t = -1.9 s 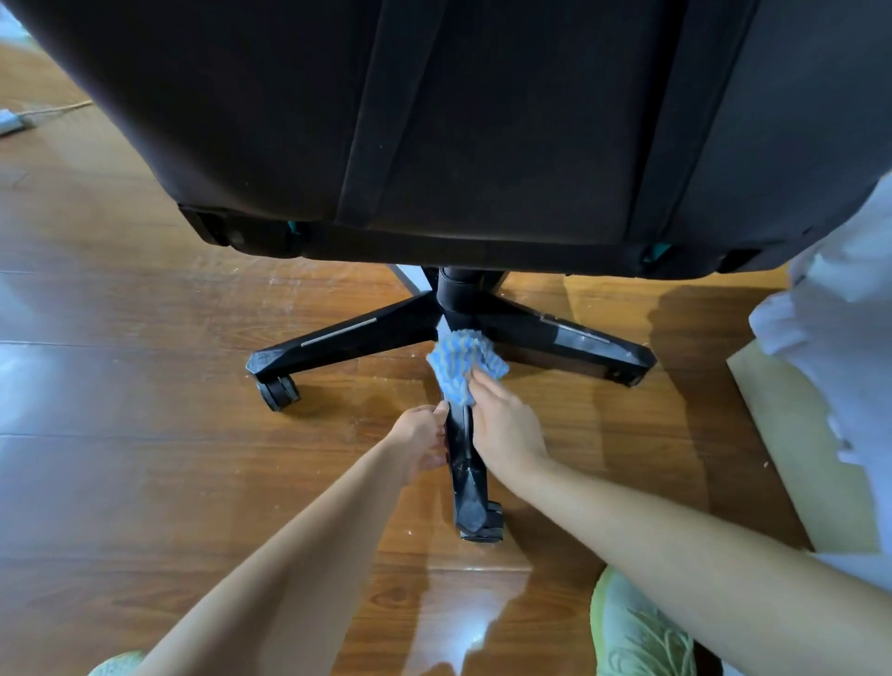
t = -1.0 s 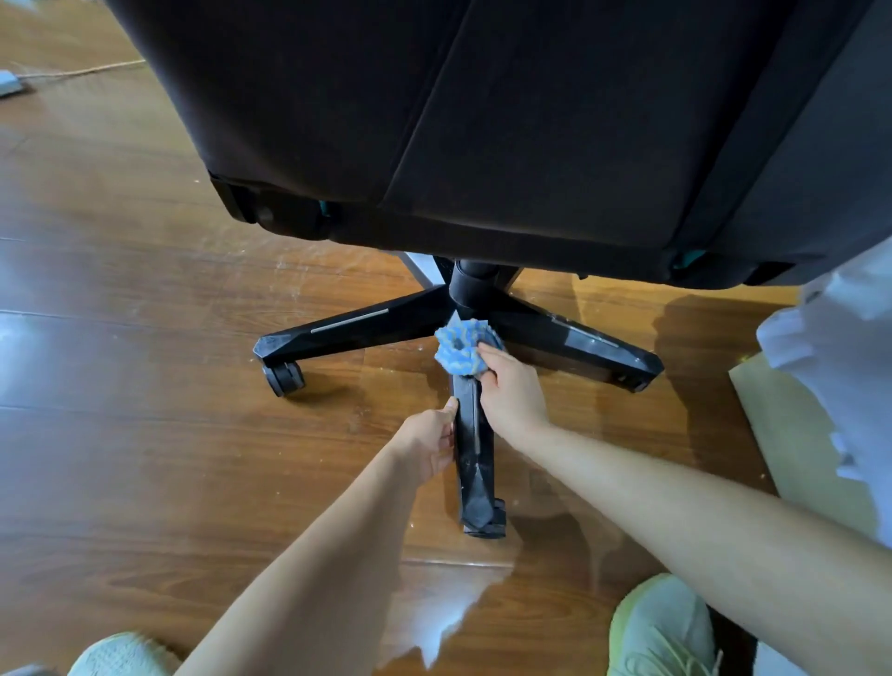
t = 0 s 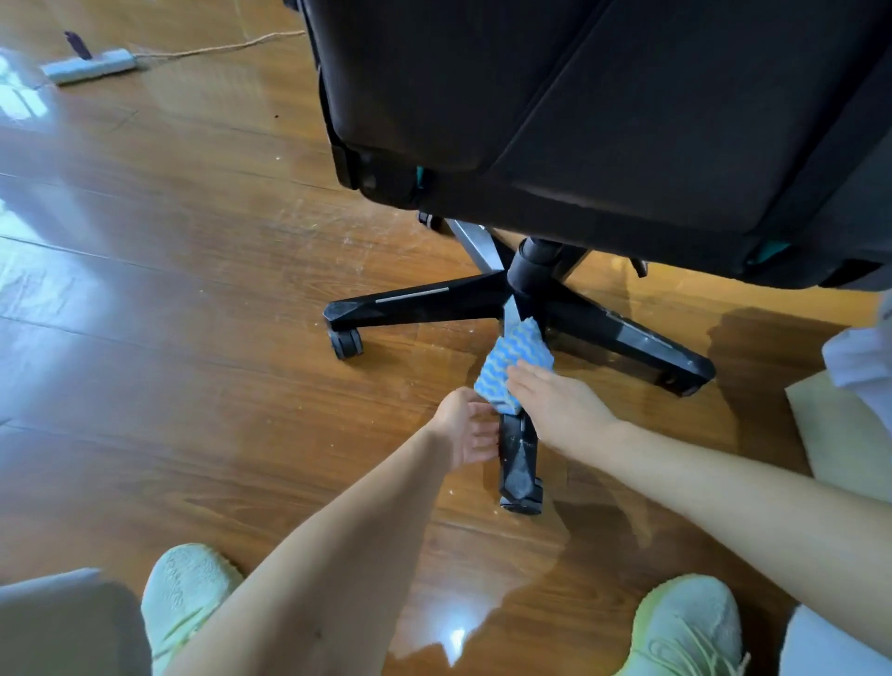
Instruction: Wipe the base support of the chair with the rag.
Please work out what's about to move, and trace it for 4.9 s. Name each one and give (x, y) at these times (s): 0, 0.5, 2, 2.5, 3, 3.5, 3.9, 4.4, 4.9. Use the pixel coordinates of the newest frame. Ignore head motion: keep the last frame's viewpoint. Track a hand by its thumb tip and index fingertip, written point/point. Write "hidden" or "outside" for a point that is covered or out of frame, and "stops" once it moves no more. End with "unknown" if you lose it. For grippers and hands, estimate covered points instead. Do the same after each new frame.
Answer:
blue and white patterned rag: (510, 362) (512, 379) (511, 334) (498, 336) (500, 325) (487, 389) (495, 377) (502, 269) (505, 393)
left hand: (483, 400)/(506, 415) (470, 395)/(496, 421) (458, 380)/(492, 418) (460, 380)/(471, 403) (462, 381)/(472, 399) (464, 383)/(474, 399) (461, 399)/(463, 394) (455, 396)/(454, 392) (466, 377)/(469, 383)
right hand: (544, 407)/(515, 384) (549, 421)/(520, 408) (500, 372)/(493, 366) (516, 364)/(501, 356) (507, 355)/(497, 344) (506, 376)/(500, 377) (508, 370)/(503, 377) (528, 291)/(516, 285) (520, 425)/(524, 426)

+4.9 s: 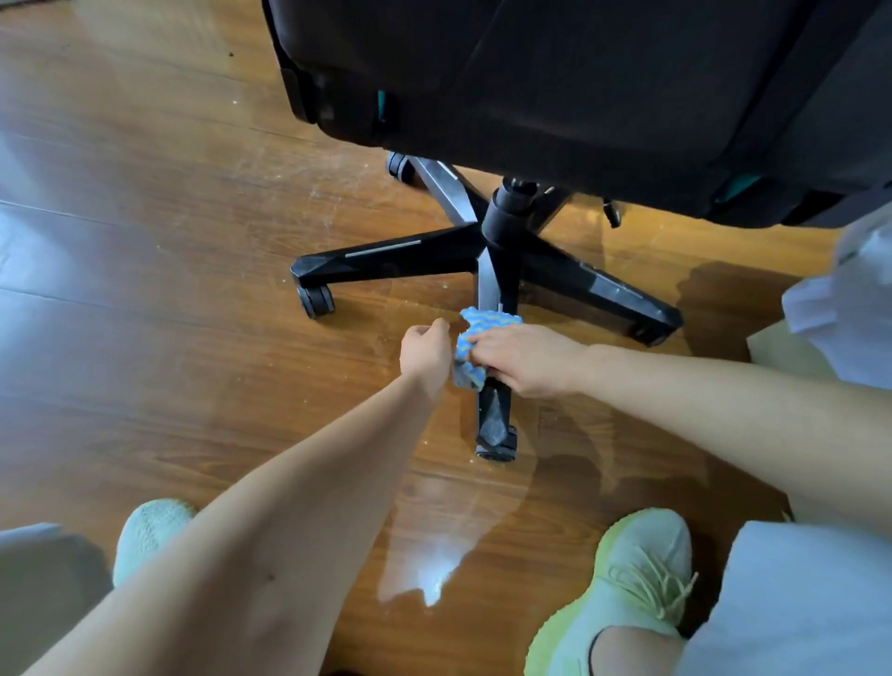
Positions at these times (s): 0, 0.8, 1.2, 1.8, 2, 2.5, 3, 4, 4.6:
blue and white patterned rag: (477, 342) (476, 341) (472, 342) (477, 339) (482, 427) (483, 448) (490, 328) (496, 298) (487, 265)
left hand: (438, 327)/(442, 334) (444, 333)/(442, 339) (449, 334)/(448, 339) (447, 336)/(447, 342) (445, 327)/(442, 333) (440, 328)/(436, 336) (445, 330)/(454, 334) (475, 312)/(474, 313) (509, 331)/(476, 317)
right hand: (491, 372)/(495, 373) (504, 370)/(484, 375) (498, 355)/(480, 355) (506, 348)/(493, 347) (515, 454)/(495, 442) (521, 448)/(503, 443) (533, 326)/(510, 311) (532, 311)/(510, 305) (513, 289)/(504, 256)

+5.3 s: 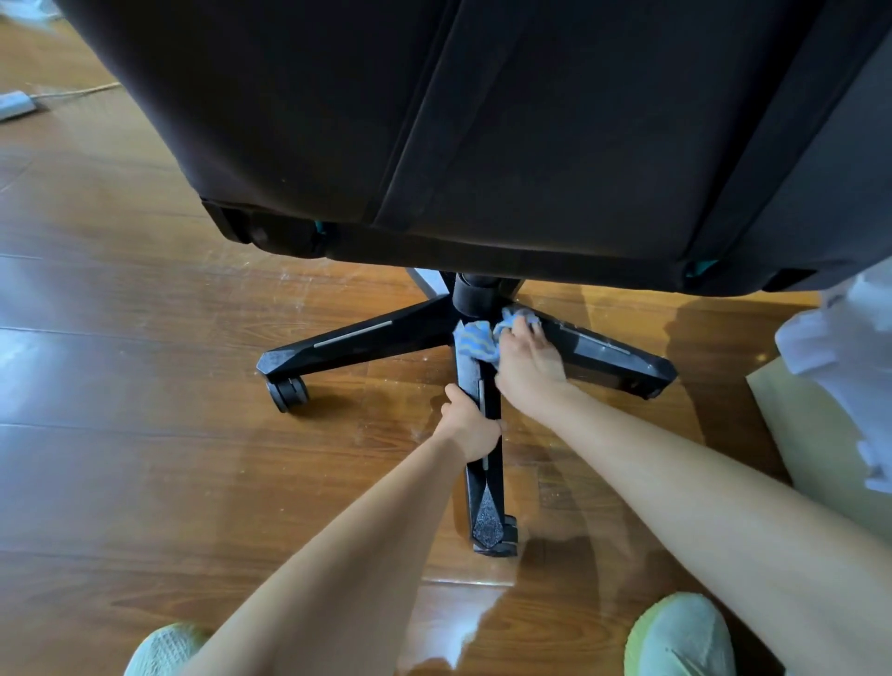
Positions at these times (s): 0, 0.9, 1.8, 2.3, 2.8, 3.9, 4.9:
blue and white patterned rag: (485, 339) (479, 355) (508, 356) (532, 346) (487, 313) (392, 341) (388, 299)
black wheeled gaming chair: (495, 198) (504, 186) (419, 160) (417, 163) (383, 152) (373, 162) (370, 170)
left hand: (502, 419)/(462, 404) (506, 444)/(451, 384) (317, 399)/(322, 351) (455, 373)/(464, 412) (341, 375)/(389, 400) (371, 359)/(391, 372) (372, 359)/(376, 370)
right hand: (507, 365)/(505, 341) (504, 340)/(492, 333) (512, 318)/(511, 325) (545, 311)/(541, 311) (463, 249)/(468, 251) (411, 362)/(398, 349) (415, 321)/(398, 287)

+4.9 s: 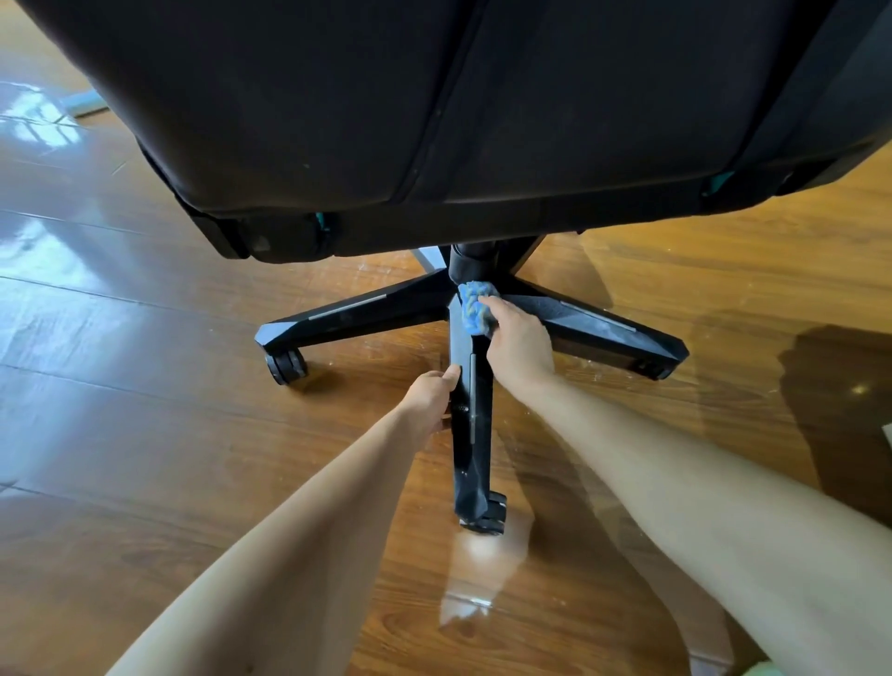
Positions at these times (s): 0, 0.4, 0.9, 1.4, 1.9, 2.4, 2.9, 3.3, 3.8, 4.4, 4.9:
blue and white patterned rag: (477, 307) (472, 340) (475, 369) (470, 393) (466, 382) (475, 401) (450, 434) (452, 470) (452, 419) (461, 336) (449, 311)
left hand: (454, 367)/(454, 378) (453, 364)/(460, 380) (458, 364)/(466, 385) (451, 424)/(468, 429) (449, 447)/(463, 453) (453, 453)/(461, 491) (422, 464)/(456, 467) (410, 429)/(447, 448) (428, 430)/(446, 426) (469, 384)/(458, 398) (472, 381)/(449, 395)
right hand: (504, 333)/(488, 294) (499, 373)/(477, 328) (506, 408)/(480, 362) (503, 429)/(475, 387) (487, 398)/(476, 369) (495, 411)/(483, 393) (479, 444)/(464, 438) (468, 491)/(452, 485) (467, 442)/(455, 445) (475, 365)/(460, 345) (463, 328)/(451, 305)

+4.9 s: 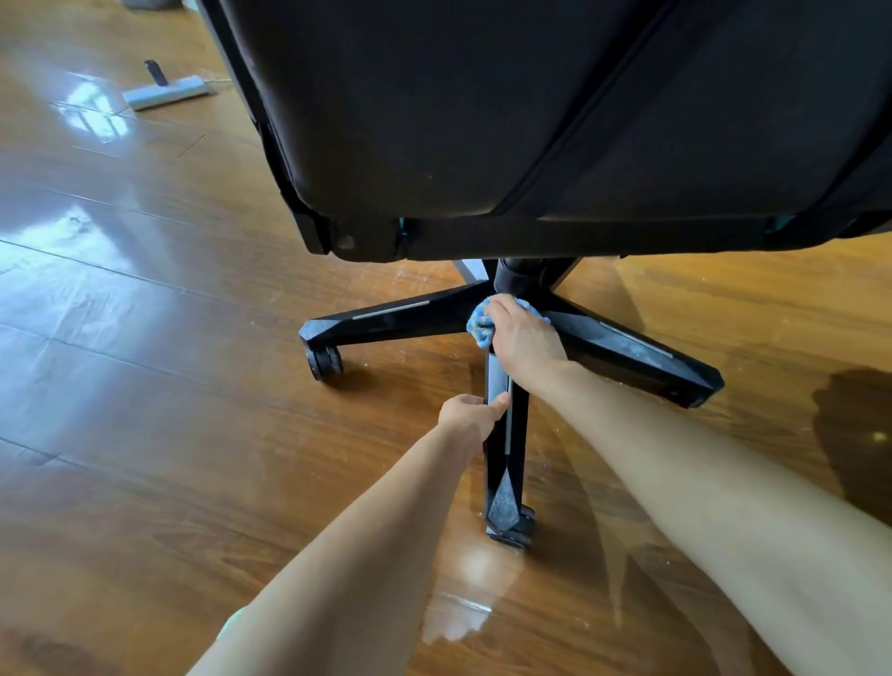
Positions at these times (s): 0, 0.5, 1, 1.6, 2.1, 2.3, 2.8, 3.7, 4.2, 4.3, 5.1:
blue and white patterned rag: (491, 319) (494, 311) (494, 347) (494, 382) (488, 385) (490, 393) (481, 467) (481, 339) (474, 359) (479, 380) (531, 323)
left hand: (510, 389)/(483, 402) (508, 386)/(484, 396) (475, 425)/(484, 427) (458, 430)/(464, 423) (439, 397)/(443, 382) (445, 389)/(457, 379) (426, 409)/(441, 402) (447, 423)/(461, 425) (455, 412)/(470, 413) (458, 408)/(474, 416) (515, 377)/(490, 386)
right hand: (504, 338)/(494, 314) (508, 336)/(500, 304) (517, 371)/(505, 369) (494, 438)/(483, 433) (486, 430)/(482, 439) (490, 424)/(481, 425) (498, 488)/(486, 485) (488, 362)/(484, 350) (481, 380)/(477, 359) (493, 403)/(479, 384) (537, 343)/(537, 334)

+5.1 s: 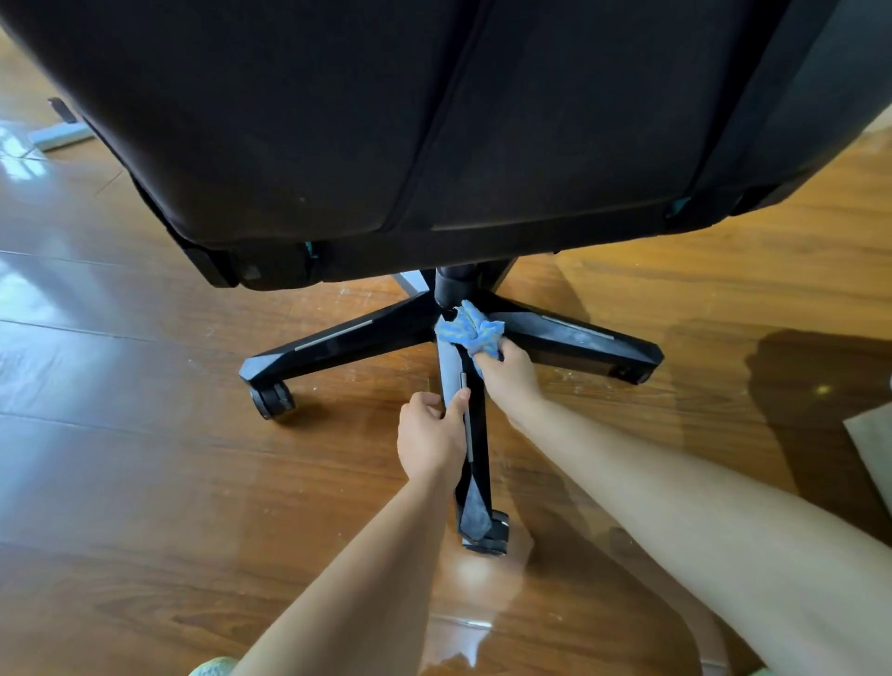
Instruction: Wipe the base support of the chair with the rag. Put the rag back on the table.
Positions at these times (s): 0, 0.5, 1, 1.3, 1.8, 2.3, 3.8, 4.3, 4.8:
blue and white patterned rag: (471, 330) (461, 329) (482, 333) (483, 350) (483, 346) (487, 469) (598, 420) hidden hidden
black wheeled gaming chair: (457, 188) (457, 193) (457, 191) (453, 194) (451, 195) (455, 183) (481, 110) stops
left hand: (459, 386)/(437, 398) (461, 387)/(440, 401) (463, 384)/(440, 402) (459, 385)/(437, 405) (457, 384)/(432, 401) (457, 382)/(431, 400) (578, 424)/(535, 406) unknown
right hand: (479, 349)/(479, 340) (465, 344)/(481, 334) (487, 346)/(491, 359) (503, 379)/(494, 370) (500, 368)/(502, 342) (505, 504)/(491, 483) unknown

